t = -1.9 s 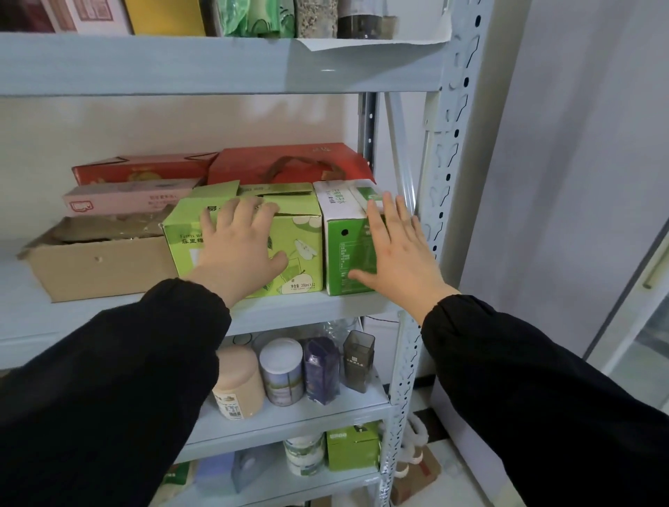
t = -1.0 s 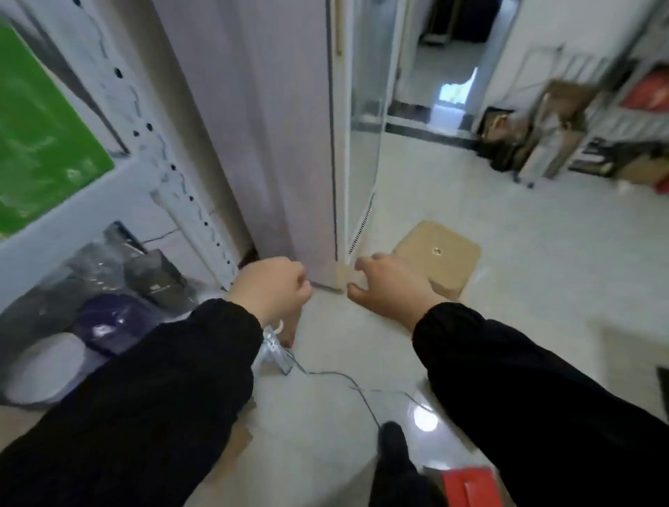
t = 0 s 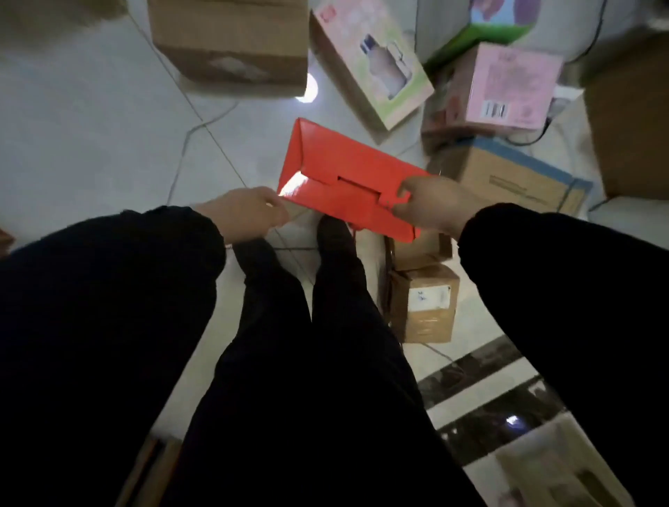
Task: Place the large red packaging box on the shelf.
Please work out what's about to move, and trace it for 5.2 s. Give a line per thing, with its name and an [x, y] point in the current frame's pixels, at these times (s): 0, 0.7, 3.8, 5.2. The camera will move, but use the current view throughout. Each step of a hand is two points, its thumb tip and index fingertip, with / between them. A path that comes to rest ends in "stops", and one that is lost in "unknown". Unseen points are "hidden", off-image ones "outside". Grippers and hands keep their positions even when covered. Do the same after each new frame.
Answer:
large red gift box: [350, 180] [333, 156] outside hidden
left hand: [287, 214]/[287, 213] [256, 141]/[261, 141] unknown
right hand: [392, 203]/[404, 198] [409, 172]/[416, 183] unknown

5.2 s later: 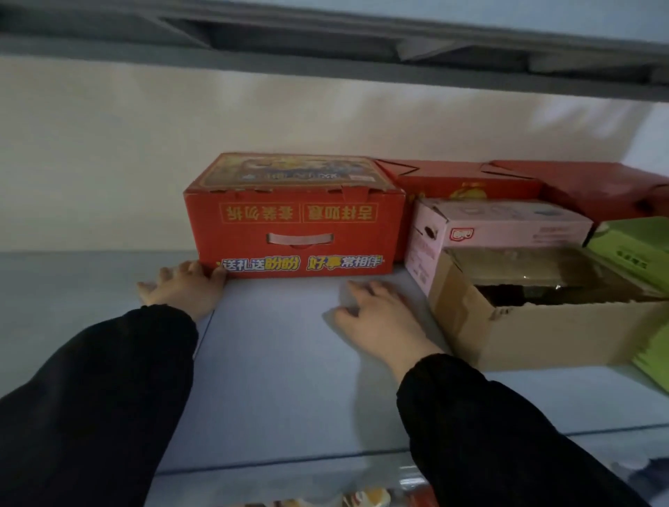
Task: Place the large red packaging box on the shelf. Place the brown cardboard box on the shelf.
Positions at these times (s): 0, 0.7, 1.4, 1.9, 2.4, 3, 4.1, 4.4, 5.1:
left hand: [220, 268]/[199, 270] [262, 368]/[238, 334] outside outside outside unknown
right hand: [339, 307]/[352, 281] [349, 357]/[362, 340] outside unknown

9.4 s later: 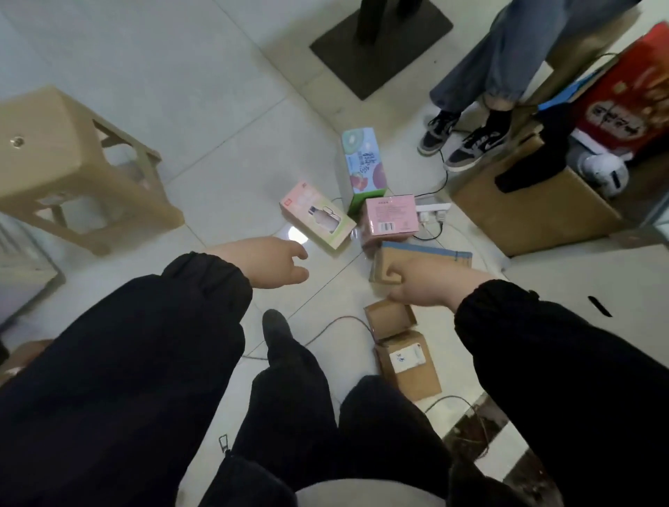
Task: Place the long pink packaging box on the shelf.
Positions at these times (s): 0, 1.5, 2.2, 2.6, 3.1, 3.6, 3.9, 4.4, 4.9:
long pink and green bottle box: [318, 216] [293, 181] hidden hidden hidden hidden hidden hidden hidden
left hand: [307, 268]/[308, 253] [246, 165]/[248, 161] unknown
right hand: [388, 289]/[388, 272] [329, 182]/[336, 186] unknown

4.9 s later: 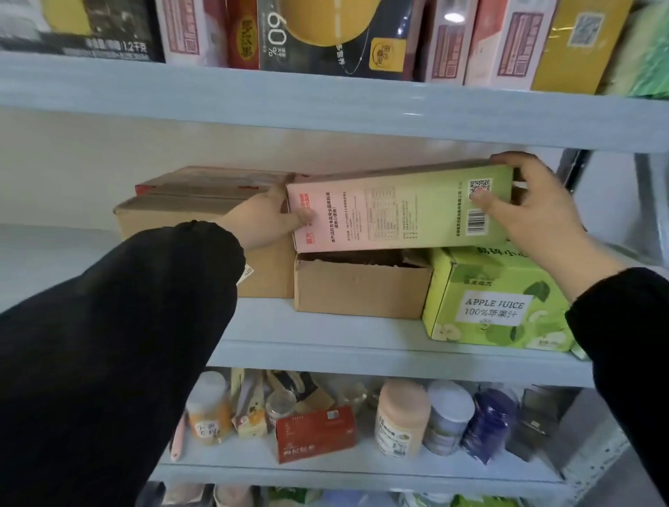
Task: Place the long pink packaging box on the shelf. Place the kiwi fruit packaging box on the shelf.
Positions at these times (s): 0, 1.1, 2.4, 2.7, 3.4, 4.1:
brown cardboard box with shipping label: [199, 230] [199, 230] hidden [182, 242] [182, 242] hidden
long pink and green bottle box: [399, 209] [327, 226] [351, 229] [345, 228] [329, 233] hidden
left hand: [313, 211]/[294, 178] [257, 213]/[256, 193] unknown
right hand: [469, 189]/[487, 157] [396, 246]/[420, 206] [401, 248]/[426, 205] [399, 251]/[428, 203] [424, 500]/[433, 486] unknown

